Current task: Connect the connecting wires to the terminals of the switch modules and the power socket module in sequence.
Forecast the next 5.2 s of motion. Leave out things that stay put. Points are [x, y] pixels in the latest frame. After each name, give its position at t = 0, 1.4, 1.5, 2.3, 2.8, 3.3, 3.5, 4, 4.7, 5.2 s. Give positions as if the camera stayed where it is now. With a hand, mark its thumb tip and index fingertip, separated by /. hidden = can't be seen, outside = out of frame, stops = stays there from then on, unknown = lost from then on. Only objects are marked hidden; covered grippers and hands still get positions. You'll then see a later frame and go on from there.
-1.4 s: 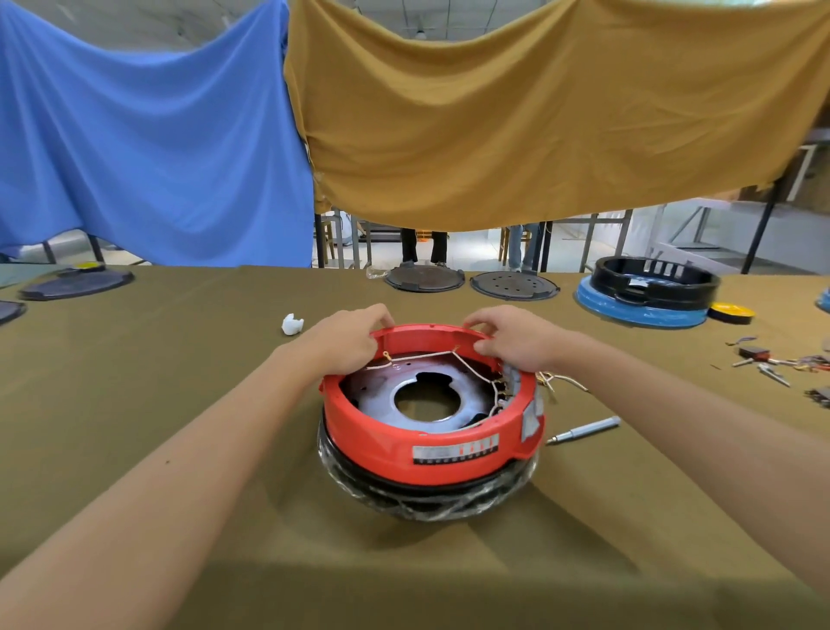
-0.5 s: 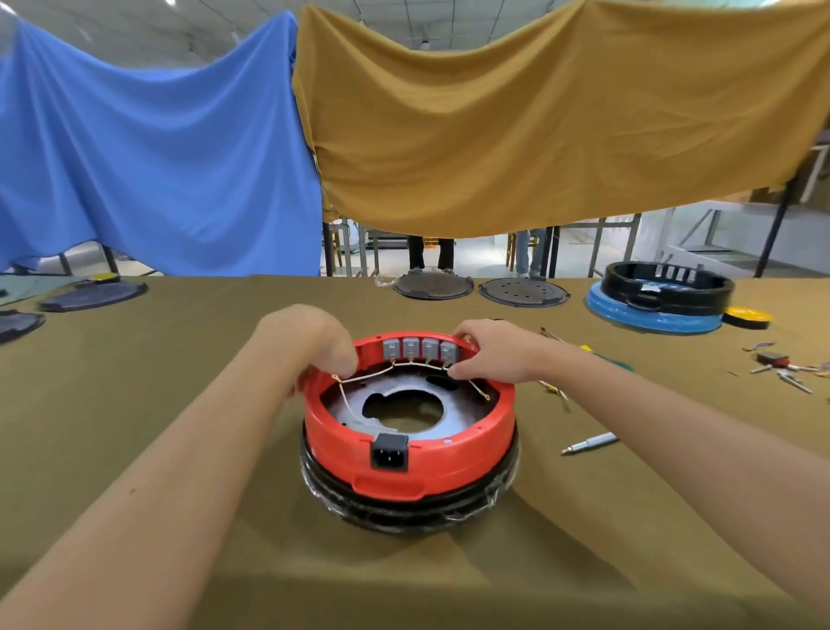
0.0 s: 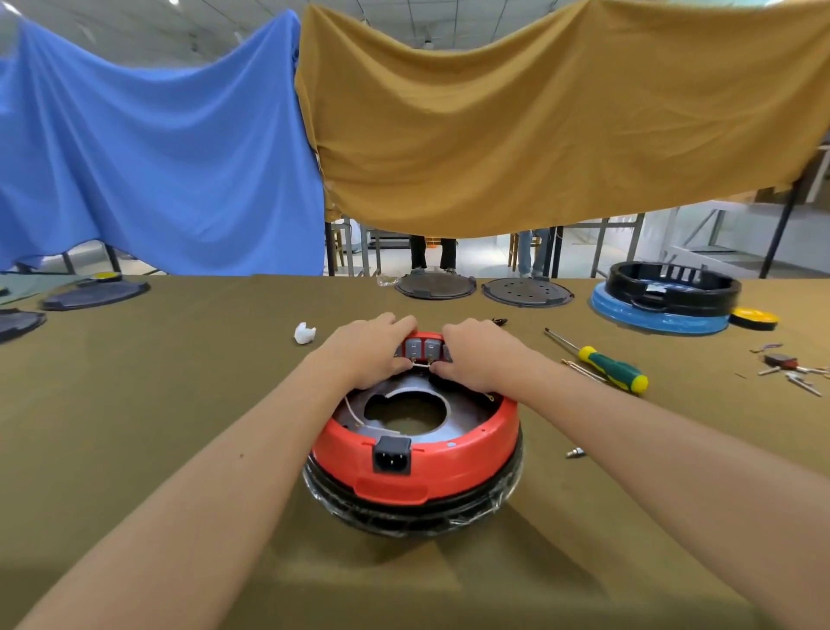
red round cooker base housing: [412, 433] [420, 410] [419, 410] [418, 413] [419, 413] [418, 414] [420, 415] [421, 414] [447, 444] [447, 444]
long white connecting wire: hidden hidden [520, 331] [534, 367] [527, 361] [551, 312] [550, 311] [577, 315] [421, 306] [461, 325]
left hand: [414, 360]/[410, 333] [341, 359]/[353, 343] [340, 360]/[353, 344] [338, 358]/[352, 344] [338, 357]/[352, 344] [339, 358]/[351, 345] [339, 360]/[351, 346] [340, 359]/[351, 346] [356, 367]/[370, 351] [460, 337]/[452, 355]
right hand: [429, 360]/[448, 346] [542, 367]/[548, 374] [542, 355]/[547, 363] [558, 339]/[564, 332] [534, 365]/[544, 372] [560, 335]/[556, 346] [558, 326]/[558, 324] [564, 327]/[551, 338] [468, 314]/[462, 302] [470, 324]/[474, 291]

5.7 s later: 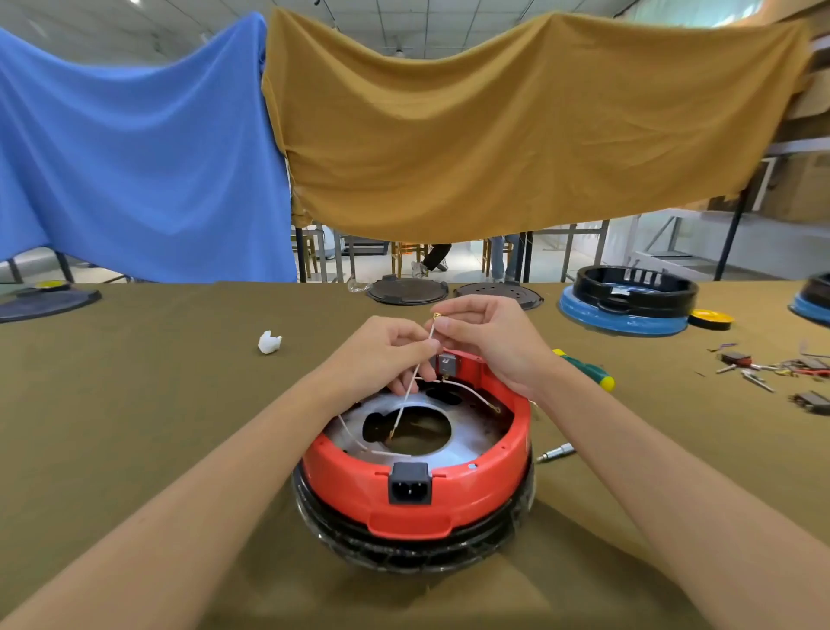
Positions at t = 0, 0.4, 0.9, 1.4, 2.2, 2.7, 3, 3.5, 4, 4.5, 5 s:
red round cooker base housing: [415, 457] [415, 457] [416, 456] [381, 482] [368, 496] [368, 500] [369, 497] [369, 499] [367, 497] [368, 496] [358, 499]
long white connecting wire: [412, 379] [402, 373] [389, 366] [397, 383] [396, 374] [385, 379] [388, 380] [391, 384] hidden hidden hidden
left hand: [436, 338]/[440, 353] [431, 329]/[428, 333] [410, 361]/[411, 369] [413, 385]/[412, 390] [422, 378]/[418, 386] [407, 374]/[408, 383] [409, 376]/[409, 382] [421, 381]/[416, 386] [426, 386]/[421, 394] [422, 400]/[415, 408] [428, 418]/[422, 427]
right hand: [436, 324]/[432, 313] [438, 320]/[435, 322] [462, 354]/[439, 336] [459, 345]/[443, 347] [446, 365]/[429, 357] [426, 369]/[423, 367] [423, 373]/[422, 376] [428, 370]/[424, 376] [434, 373]/[429, 381] [447, 353]/[427, 342] [459, 393]/[430, 367]

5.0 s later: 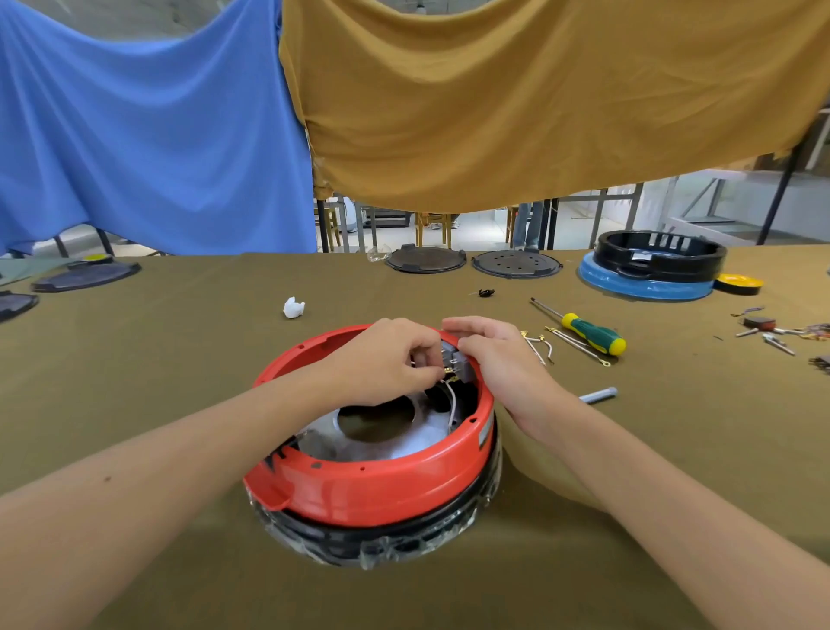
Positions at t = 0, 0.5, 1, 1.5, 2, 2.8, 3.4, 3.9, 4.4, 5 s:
red round cooker base housing: [373, 442] [374, 442] [373, 442] [373, 442] [372, 442] [380, 432] [400, 430] [402, 432] [403, 433] [401, 454]
long white connecting wire: hidden hidden [359, 405] [386, 394] [389, 395] [403, 383] stops
short white connecting wire: hidden hidden hidden hidden hidden hidden hidden hidden [514, 308] [399, 309]
left hand: [438, 372]/[433, 380] [441, 374]/[438, 383] [440, 377]/[439, 374] [436, 372]/[436, 382] [437, 377]/[424, 382] [354, 328]/[370, 330] [348, 333]/[362, 342] unknown
right hand: [469, 351]/[441, 326] [468, 352]/[439, 328] [468, 349]/[445, 324] [465, 347]/[441, 324] [466, 345]/[442, 324] [464, 325]/[452, 312] [579, 338]/[576, 343] [544, 344]/[551, 361] [531, 320]/[523, 316] [424, 313]/[420, 306]

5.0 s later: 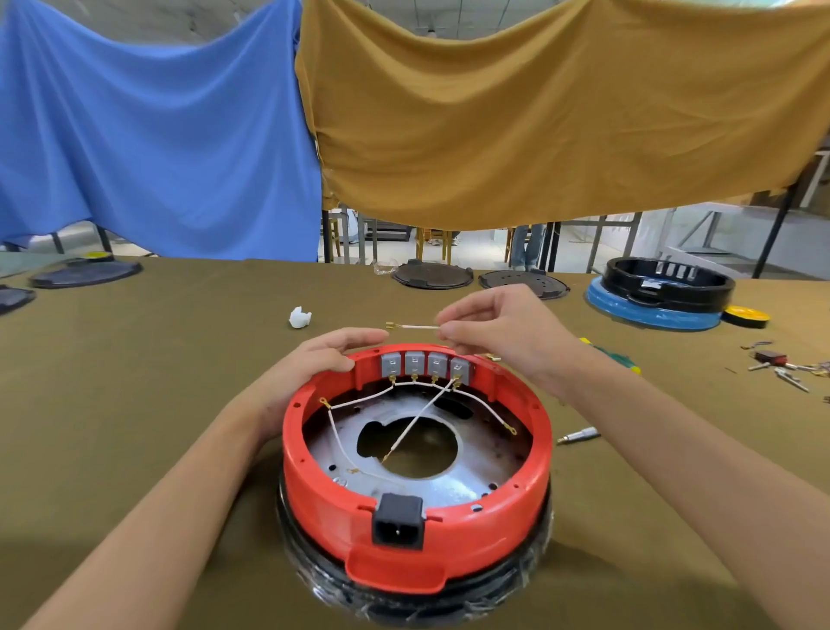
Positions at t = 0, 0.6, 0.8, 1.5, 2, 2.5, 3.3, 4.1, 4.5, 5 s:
red round cooker base housing: [415, 478] [421, 462] [421, 462] [421, 462] [421, 462] [421, 462] [421, 462] [421, 462] [388, 467] [375, 472]
short white connecting wire: [418, 326] [410, 309] [412, 307] [404, 330] [421, 313] [426, 314] [422, 312] [413, 347] [366, 362] [405, 375]
left hand: [356, 369]/[388, 344] [385, 321]/[384, 316] [397, 304]/[398, 305] [412, 312]/[420, 309] [423, 321]/[427, 319] [424, 316]/[424, 320] [419, 314]/[422, 320] [411, 344]/[409, 350] [383, 364]/[380, 370] [412, 374]/[411, 384]
right hand: [443, 331]/[439, 325] [433, 316]/[431, 304] [430, 319]/[429, 305] [433, 300]/[426, 292] [435, 303]/[426, 313] [431, 307]/[427, 315] [432, 311]/[428, 310] [457, 317]/[445, 305] [473, 363]/[452, 361] [440, 342]/[433, 364]

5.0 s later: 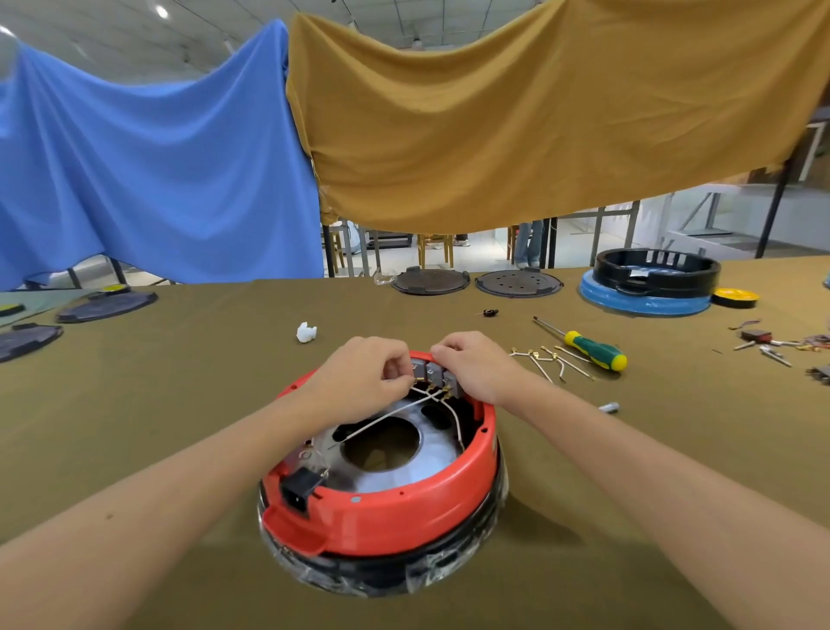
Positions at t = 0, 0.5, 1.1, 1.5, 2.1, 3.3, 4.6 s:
short white connecting wire: [402, 378] [417, 381] hidden hidden hidden [410, 400] [405, 389]
left hand: [409, 377]/[408, 385] [411, 380]/[412, 388] [418, 384]/[417, 391] [416, 385]/[414, 392] [413, 384]/[412, 392] [402, 359]/[398, 366] [386, 367]/[385, 359]
right hand: [433, 345]/[429, 366] [434, 346]/[438, 375] [437, 349]/[444, 375] [437, 349]/[444, 374] [435, 347]/[440, 374] [434, 347]/[438, 375] [420, 380]/[417, 391]

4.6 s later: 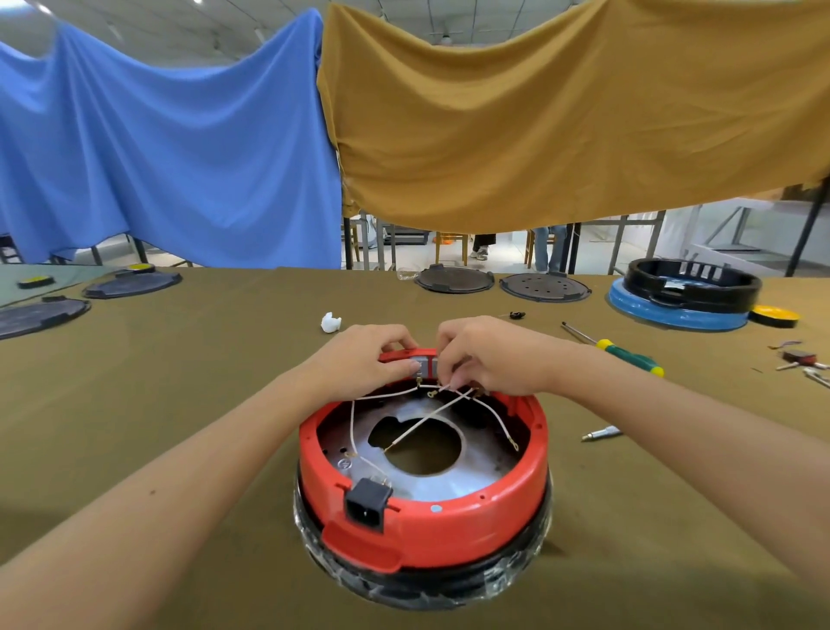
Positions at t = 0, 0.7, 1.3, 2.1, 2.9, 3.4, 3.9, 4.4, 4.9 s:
red round cooker base housing: [423, 472] [421, 472] [431, 473] [449, 484] [448, 482] [450, 434] [452, 428] [451, 414] [451, 417]
short white connecting wire: hidden hidden hidden hidden hidden hidden [595, 357] [570, 321] [564, 329]
left hand: [418, 363]/[417, 354] [418, 362]/[417, 354] [421, 361]/[413, 356] [435, 376]/[429, 362] [441, 378]/[455, 344] [413, 357]/[411, 349] [380, 366]/[406, 350] [371, 370]/[385, 358] [391, 361]/[398, 348]
right hand: [453, 379]/[450, 390] [455, 347]/[442, 343] [458, 368]/[452, 352] [482, 383]/[466, 364] [481, 381]/[463, 363] [612, 369]/[606, 368] [613, 361]/[608, 357] [583, 339]/[570, 333] [571, 337]/[561, 344]

